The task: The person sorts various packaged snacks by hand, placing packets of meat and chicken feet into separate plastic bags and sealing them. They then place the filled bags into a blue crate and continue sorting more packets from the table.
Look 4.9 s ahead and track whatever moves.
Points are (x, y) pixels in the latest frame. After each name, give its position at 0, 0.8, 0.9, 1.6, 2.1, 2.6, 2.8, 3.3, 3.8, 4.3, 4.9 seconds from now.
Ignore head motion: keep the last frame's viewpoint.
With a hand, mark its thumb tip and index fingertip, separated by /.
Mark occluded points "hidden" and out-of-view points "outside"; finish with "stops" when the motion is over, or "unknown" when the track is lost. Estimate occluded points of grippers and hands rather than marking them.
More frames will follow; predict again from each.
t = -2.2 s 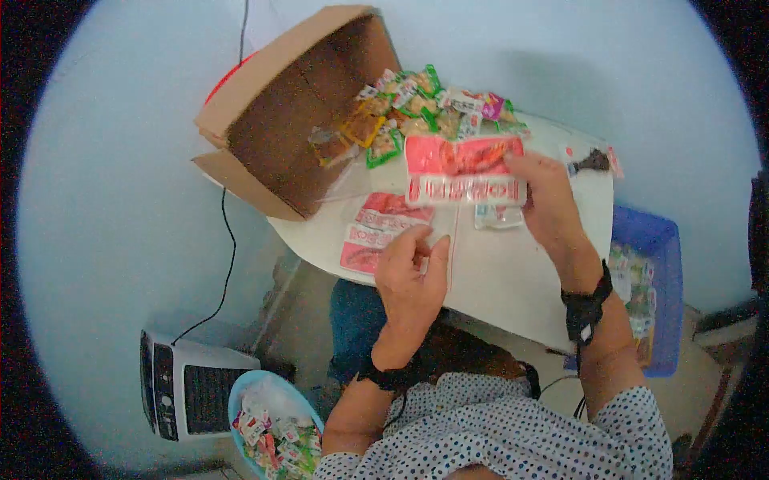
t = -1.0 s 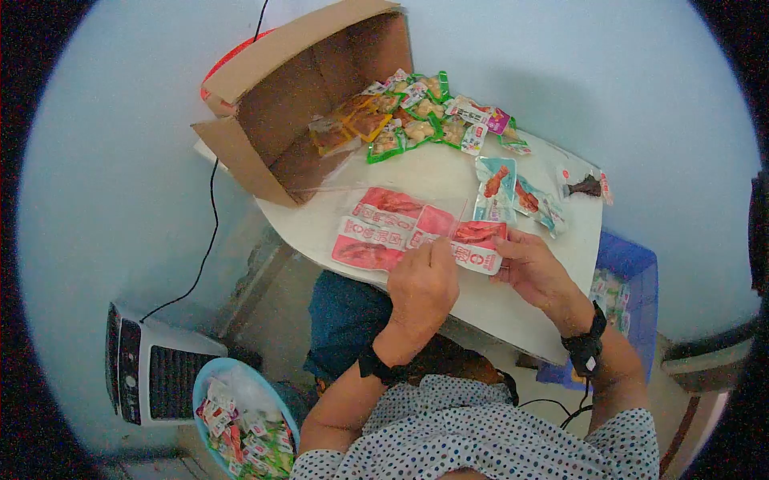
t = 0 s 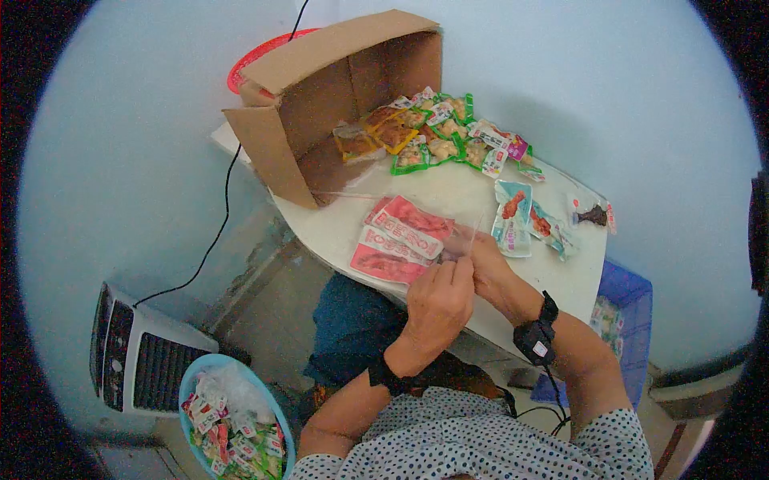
pink snack packet: (411, 228) (396, 226) (395, 225) (404, 222) (404, 222) (402, 228) (397, 222) (466, 250) (465, 247) (469, 254) (470, 259)
clear zip bag with pink packets: (411, 242) (401, 243) (401, 242) (418, 246) (420, 244) (411, 240) (412, 243) (454, 240) (463, 236) (488, 253) (489, 261)
left hand: (465, 276)/(463, 271) (458, 271)/(458, 257) (458, 270)/(459, 253) (476, 313)/(473, 288) (451, 313)/(450, 303) (411, 299)/(414, 292) (384, 275)/(383, 269) (344, 218)/(341, 217) (351, 224)/(345, 190) (460, 208)/(446, 187) (459, 202)/(456, 199)
right hand: (445, 233)/(438, 225) (429, 233)/(424, 219) (429, 232)/(424, 218) (471, 210)/(484, 195) (481, 211)/(470, 201) (476, 224)/(465, 213) (474, 213)/(468, 206) (508, 145)/(502, 155) (507, 149)/(506, 160) (515, 158)/(511, 170) (504, 182)/(505, 181)

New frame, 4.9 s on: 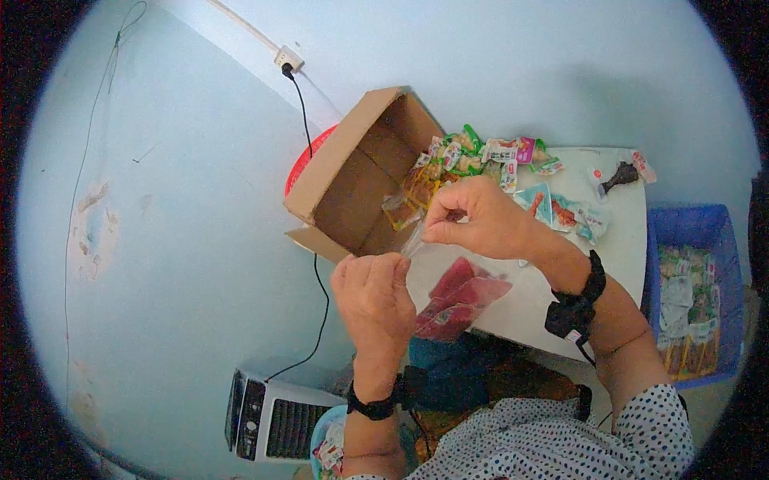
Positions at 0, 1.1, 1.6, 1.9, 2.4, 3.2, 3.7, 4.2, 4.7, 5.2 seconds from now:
clear zip bag with pink packets: (454, 288) (433, 307) (453, 317) (493, 303) (699, 268) (671, 344) (664, 344) (642, 358) stops
left hand: (403, 262)/(397, 262) (425, 276)/(426, 280) (463, 299)/(467, 292) (445, 302)/(454, 302) (487, 298)/(492, 311) (492, 289)/(489, 300) (493, 291)/(491, 298) (497, 289)/(493, 295) (470, 277)/(467, 283) (420, 264)/(418, 269)
right hand: (428, 235)/(437, 230) (486, 311)/(473, 282) (478, 318)/(474, 290) (503, 290)/(511, 273) (719, 258)/(715, 252) (679, 344)/(683, 350) (679, 336)/(688, 329) (659, 349)/(663, 342) (658, 224)/(665, 225) (455, 188)/(456, 177)

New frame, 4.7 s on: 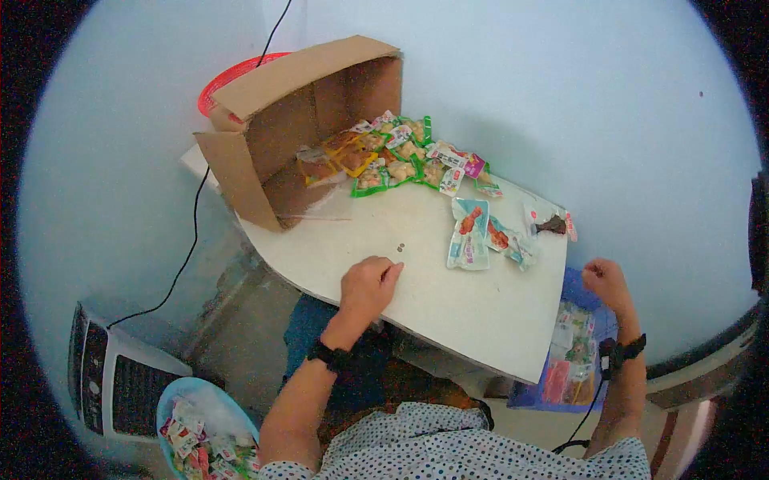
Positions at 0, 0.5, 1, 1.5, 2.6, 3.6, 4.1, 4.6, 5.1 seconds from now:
clear zip bag: (320, 200) (320, 200) (320, 200) (320, 200) (342, 217) (362, 231) stops
small yellow meat packet: (317, 166) (317, 166) (317, 166) (317, 166) (317, 166) (338, 175) (389, 176) (392, 182) (392, 182)
yellow meat packet: (353, 157) (353, 157) (353, 157) (353, 157) (379, 213) (384, 243) stops
bunch of green chicken feet packets: (398, 151) (398, 151) (398, 151) (406, 169) (431, 177) (443, 185) stops
left hand: (398, 266)/(389, 271) (333, 233)/(326, 239) (325, 229)/(322, 235) (326, 231)/(324, 233) (317, 234)/(299, 212) (322, 233)/(307, 213) (318, 236)/(307, 217) (310, 234)/(300, 219) (313, 238)/(309, 223)
right hand: (583, 275)/(586, 278) (419, 165)/(420, 156) (378, 138)/(379, 135) (340, 137)/(351, 131) (377, 179)/(385, 173) (325, 176)/(323, 172) (391, 190)/(392, 184) (395, 208)/(390, 198) (399, 233)/(398, 226)

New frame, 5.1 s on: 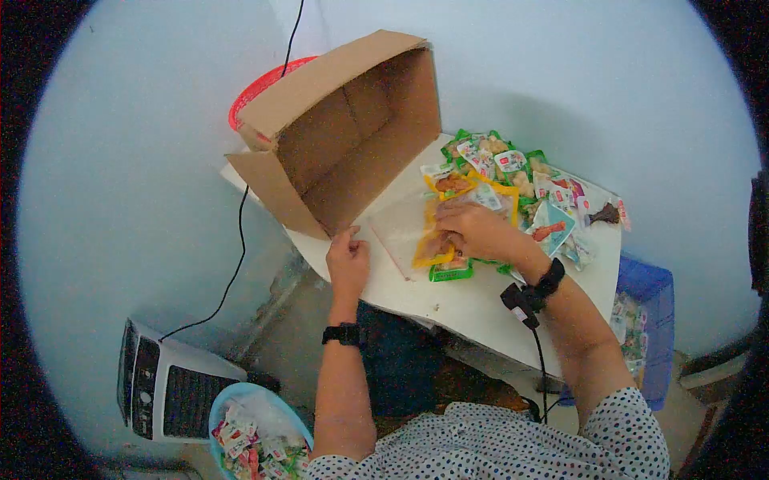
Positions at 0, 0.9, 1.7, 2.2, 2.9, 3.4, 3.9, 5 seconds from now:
clear zip bag: (415, 230) (441, 273) (400, 314) (360, 304) (385, 351) (359, 336) (358, 304) (350, 242)
left hand: (362, 244)/(357, 229) (444, 359)/(384, 306) (348, 361)/(345, 361) (344, 373)/(329, 380) (381, 357)/(370, 366) (314, 348)/(306, 349) (342, 351)/(335, 344) (340, 342)/(351, 344)
right hand: (449, 236)/(447, 228) (419, 237)/(446, 242) (402, 256)/(412, 244) (368, 363)/(369, 353) (364, 338)/(376, 349) (384, 336)/(386, 322) (384, 297)/(389, 291) (431, 254)/(415, 229)

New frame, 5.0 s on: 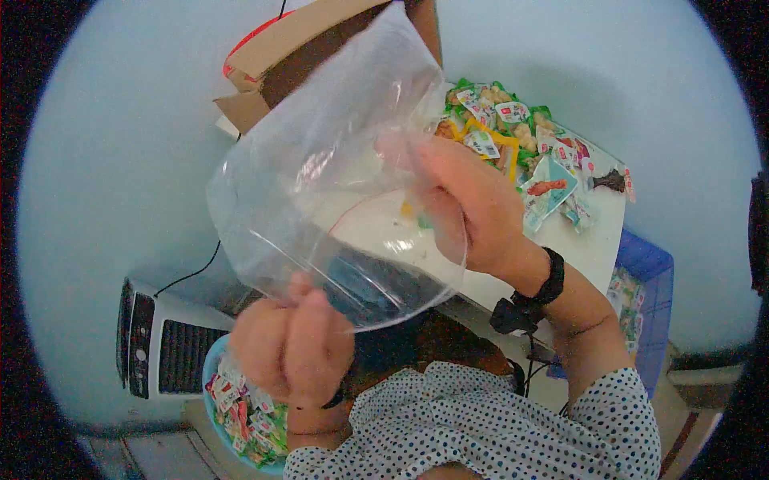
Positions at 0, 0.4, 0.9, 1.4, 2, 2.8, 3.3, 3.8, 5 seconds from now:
clear zip bag: (336, 180) (357, 214) (376, 203) (375, 194) (384, 187) (392, 190) (393, 188) (380, 189) (368, 195)
yellow meat packet: (471, 139) (471, 139) (471, 139) (471, 139) (457, 149) (451, 152) (450, 155) (463, 172) (496, 200)
left hand: (308, 274)/(316, 273) (380, 252)/(380, 238) (386, 231)/(387, 218) (388, 224)/(389, 213) (373, 222)/(370, 213) (393, 229)/(383, 214) (406, 227)/(402, 221) (380, 216)/(378, 216) (404, 229)/(400, 228)
right hand: (410, 177)/(391, 145) (418, 199)/(415, 188) (433, 182)/(434, 170) (443, 184)/(439, 166) (490, 157)/(476, 134) (464, 160)/(468, 138) (467, 170)/(469, 148) (482, 187)/(459, 167) (530, 185)/(526, 171)

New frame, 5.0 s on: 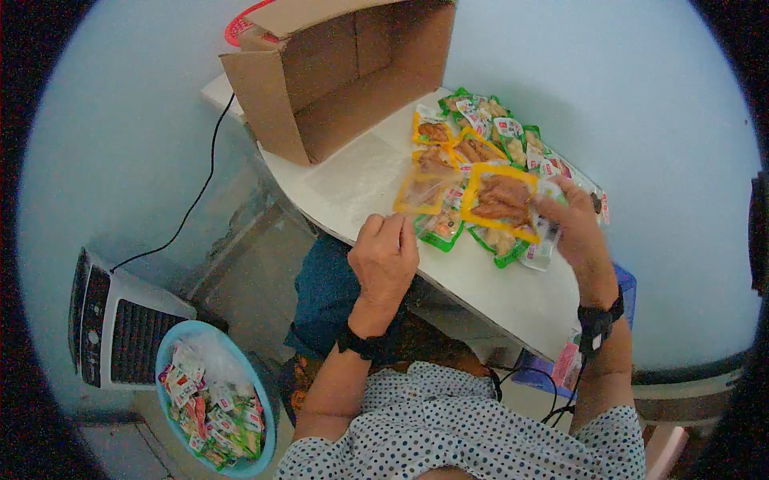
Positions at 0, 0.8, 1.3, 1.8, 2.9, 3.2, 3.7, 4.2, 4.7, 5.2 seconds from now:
clear zip bag: (373, 182) (368, 183) (364, 181) (370, 182) (384, 187) (389, 186) (382, 188) (375, 184) stops
yellow meat packet: (509, 202) (389, 194) (355, 193) (359, 193) (365, 195) (366, 194) (364, 195) (358, 194) stops
yellow meat packet: (437, 163) (437, 163) (437, 163) (440, 162) (523, 223) (521, 228) (532, 240) (469, 237) (409, 208) (390, 172)
left hand: (405, 222)/(401, 221) (411, 230)/(410, 216) (392, 223)/(389, 214) (391, 229)/(389, 218) (408, 227)/(406, 222) stops
right hand: (534, 193)/(529, 180) (412, 214)/(403, 197) (400, 221)/(397, 213) (458, 156)/(475, 165) (538, 234)/(546, 228) (535, 230)/(534, 178) (552, 225)/(555, 213) (505, 219)/(493, 221) (443, 208)/(432, 202) (412, 178)/(405, 177)

